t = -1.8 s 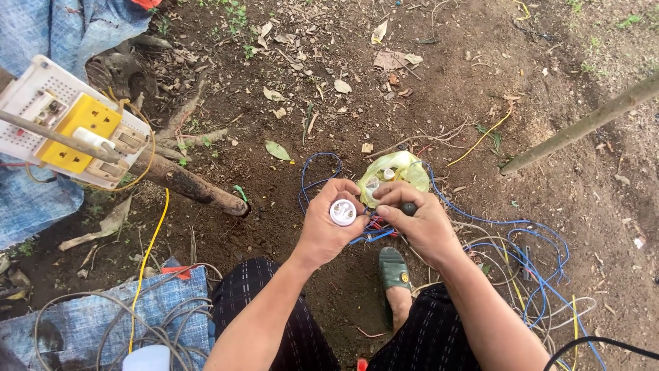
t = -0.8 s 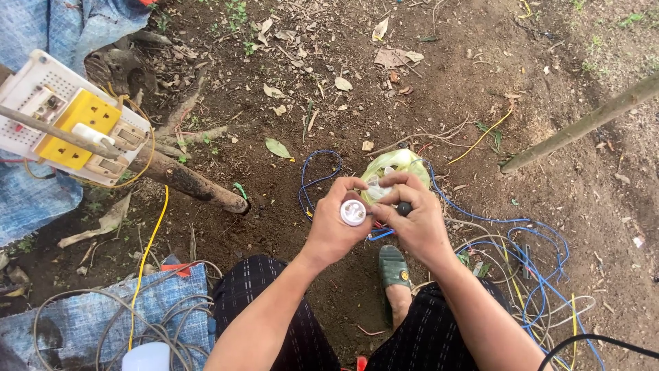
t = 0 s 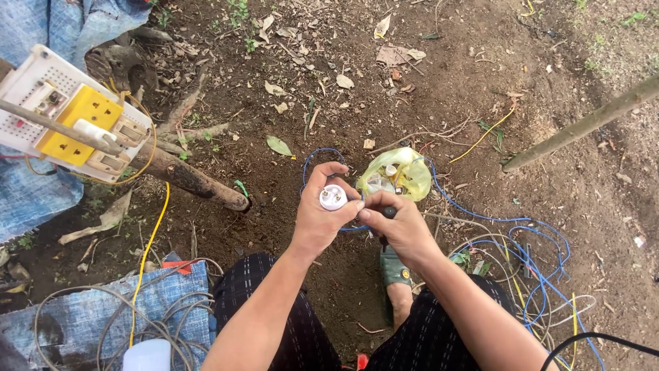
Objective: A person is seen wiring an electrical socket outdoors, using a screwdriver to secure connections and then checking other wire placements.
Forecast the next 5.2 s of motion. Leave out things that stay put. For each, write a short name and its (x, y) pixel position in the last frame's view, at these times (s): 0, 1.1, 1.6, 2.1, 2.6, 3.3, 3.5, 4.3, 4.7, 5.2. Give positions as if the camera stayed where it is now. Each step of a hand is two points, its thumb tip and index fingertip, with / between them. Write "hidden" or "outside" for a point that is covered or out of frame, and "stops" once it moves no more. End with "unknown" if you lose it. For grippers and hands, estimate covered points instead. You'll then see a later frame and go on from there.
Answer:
white round lamp socket: (333, 198) (350, 195) (355, 192) (355, 193) (352, 193) (352, 194) (352, 194) (354, 196) stops
black-handled screwdriver: (388, 212) (415, 218) (410, 219) (412, 222) (412, 223) (411, 222) (411, 223) (406, 223) (398, 226) (401, 220)
blue electrical wire: (358, 227) (377, 209) (373, 208) (376, 207) (376, 206) (375, 207) (375, 206) (377, 204) (376, 205) (384, 200)
left hand: (358, 203)/(344, 171) (364, 205)/(363, 176) (358, 204)/(365, 170) (369, 201)/(359, 172) (368, 198)/(352, 176) (360, 199)/(352, 177) stops
right hand: (357, 211)/(359, 206) (382, 215)/(386, 210) (378, 211)/(382, 207) (381, 211)/(384, 208) (382, 210)/(384, 208) (383, 210)/(385, 207) (384, 210)/(385, 207) (378, 209)/(379, 205) (378, 206)/(372, 204) (382, 202)/(381, 201)

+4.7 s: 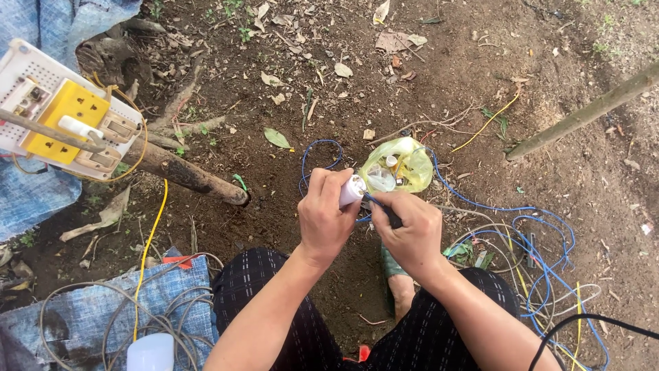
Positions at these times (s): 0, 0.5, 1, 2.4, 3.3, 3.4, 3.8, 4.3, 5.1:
white round lamp socket: (352, 190) (353, 188) (362, 186) (356, 183) (356, 189) (354, 188) (352, 187) (344, 186) (362, 200)
black-handled screwdriver: (395, 220) (399, 213) (404, 206) (405, 207) (400, 225) (399, 226) (395, 227) (405, 219) hidden
blue electrical wire: (373, 199) (381, 193) (389, 189) (375, 189) (388, 187) (389, 187) (391, 191) (396, 186) (386, 221)
left hand: (357, 195)/(351, 173) (359, 188)/(350, 174) (362, 182)/(357, 172) (367, 195)/(355, 174) (375, 201)/(367, 177) (373, 198)/(364, 175) (370, 196)/(362, 174) (363, 195)/(351, 174) (367, 212)/(373, 191)
right hand: (375, 199)/(369, 197) (379, 195)/(378, 194) (379, 194)/(377, 195) (376, 195)/(372, 189) (387, 191)/(384, 192) (389, 190)/(386, 192) (399, 186)/(395, 192) (426, 168)/(423, 172) (400, 198)/(393, 197)

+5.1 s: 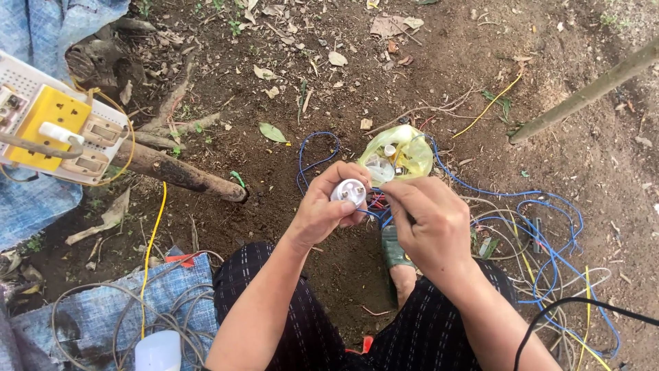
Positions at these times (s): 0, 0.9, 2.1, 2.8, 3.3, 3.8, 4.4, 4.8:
black-handled screwdriver: hidden (382, 198) (402, 206) (394, 212) (389, 212) (403, 211) (411, 204) (406, 205)
left hand: (354, 206)/(361, 183) (364, 211)/(366, 186) (358, 210)/(367, 195) (352, 207)/(368, 200) (354, 208)/(363, 199) (363, 214)/(365, 193) (369, 213)/(366, 190) (370, 213)/(366, 188)
right hand: (386, 190)/(380, 190) (389, 196)/(382, 196) (384, 200)/(374, 197) (377, 203)/(373, 202) (376, 200)/(370, 202) (376, 202)/(371, 197) (381, 196)/(374, 190) (377, 195)/(373, 191)

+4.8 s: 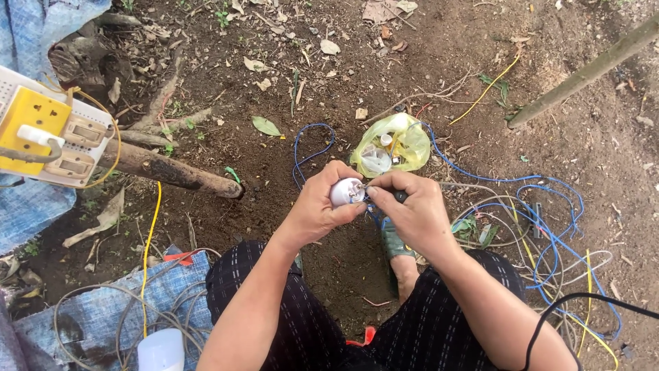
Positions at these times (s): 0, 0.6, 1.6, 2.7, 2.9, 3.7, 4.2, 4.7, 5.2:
white round lamp socket: (347, 193) (336, 189) (336, 182) (332, 185) (332, 183) (328, 176) (341, 177) (343, 179) (339, 195)
black-handled screwdriver: (399, 197) (401, 199) (400, 202) (398, 195) (396, 196) (378, 219) (375, 222) (407, 194) (397, 200)
blue electrical wire: (370, 204) (363, 202) (363, 191) (361, 192) (360, 189) (354, 181) (353, 184) (365, 182) (357, 189)
left hand: (363, 207)/(359, 181) (348, 204)/(354, 173) (358, 190)/(351, 162) (357, 184)/(357, 185) (354, 182)/(355, 183) (316, 162)/(321, 154) (339, 179)/(349, 151) (354, 195)/(351, 159) (342, 183)/(356, 179)
right hand: (370, 188)/(366, 184) (363, 200)/(362, 184) (370, 185)/(364, 181) (366, 183)/(362, 188) (363, 186)/(360, 188) (361, 183)/(358, 188) (362, 181)/(358, 181) (371, 184)/(373, 181) (362, 189)/(362, 185)

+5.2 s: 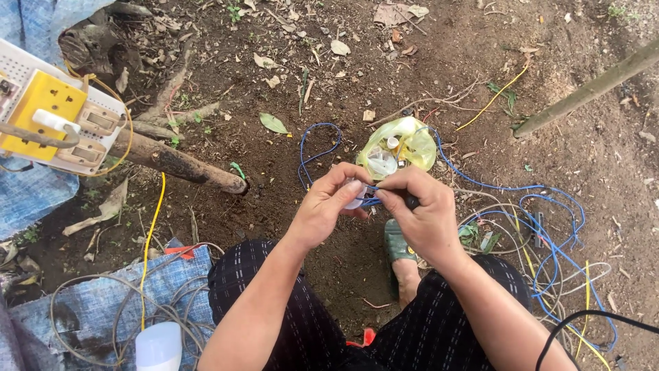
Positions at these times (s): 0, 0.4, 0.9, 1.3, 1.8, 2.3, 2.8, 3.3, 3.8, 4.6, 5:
white round lamp socket: (353, 195) (346, 192) (339, 189) (337, 185) (349, 176) (355, 180) (357, 182) (362, 183) (366, 184) (367, 192) (366, 195)
black-handled screwdriver: (412, 202) (401, 204) (395, 206) (401, 201) (406, 203) (406, 203) (405, 202) (403, 204) (405, 203) (411, 203) (411, 199)
left hand: (357, 183)/(371, 179) (359, 190)/(368, 181) (357, 184)/(361, 182) (356, 177)/(359, 178) (358, 194)/(359, 144) (358, 196)/(356, 141) (358, 197)/(354, 139) (362, 191)/(356, 142) (364, 190)/(358, 146) (383, 215)/(380, 169) (380, 207)/(384, 176)

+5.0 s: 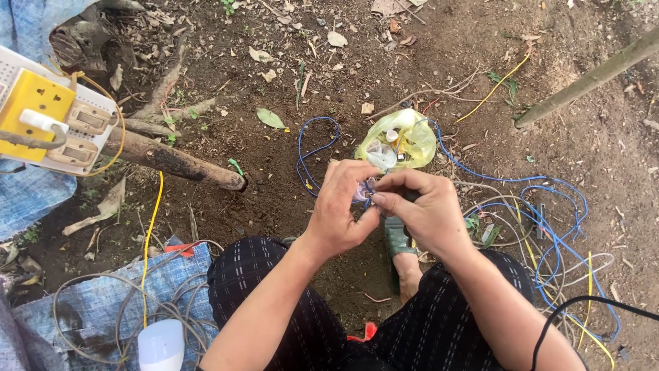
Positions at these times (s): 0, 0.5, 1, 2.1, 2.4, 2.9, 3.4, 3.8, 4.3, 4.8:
black-handled screwdriver: (409, 195) (459, 173) (469, 120) (432, 169) (429, 168) (424, 168) stops
left hand: (378, 204)/(380, 172) (370, 199)/(375, 176) (360, 200)/(365, 175) (363, 201)/(367, 178) (362, 200)/(366, 178) (363, 199)/(365, 177) (364, 198)/(365, 178) stops
right hand: (374, 194)/(375, 184) (476, 147)/(492, 121) (465, 153)/(486, 131) (446, 164)/(463, 143) (445, 176)/(467, 145) (449, 172)/(471, 149) (454, 172)/(460, 147) (447, 169)/(462, 146) (458, 160)/(459, 138) (452, 162)/(454, 139)

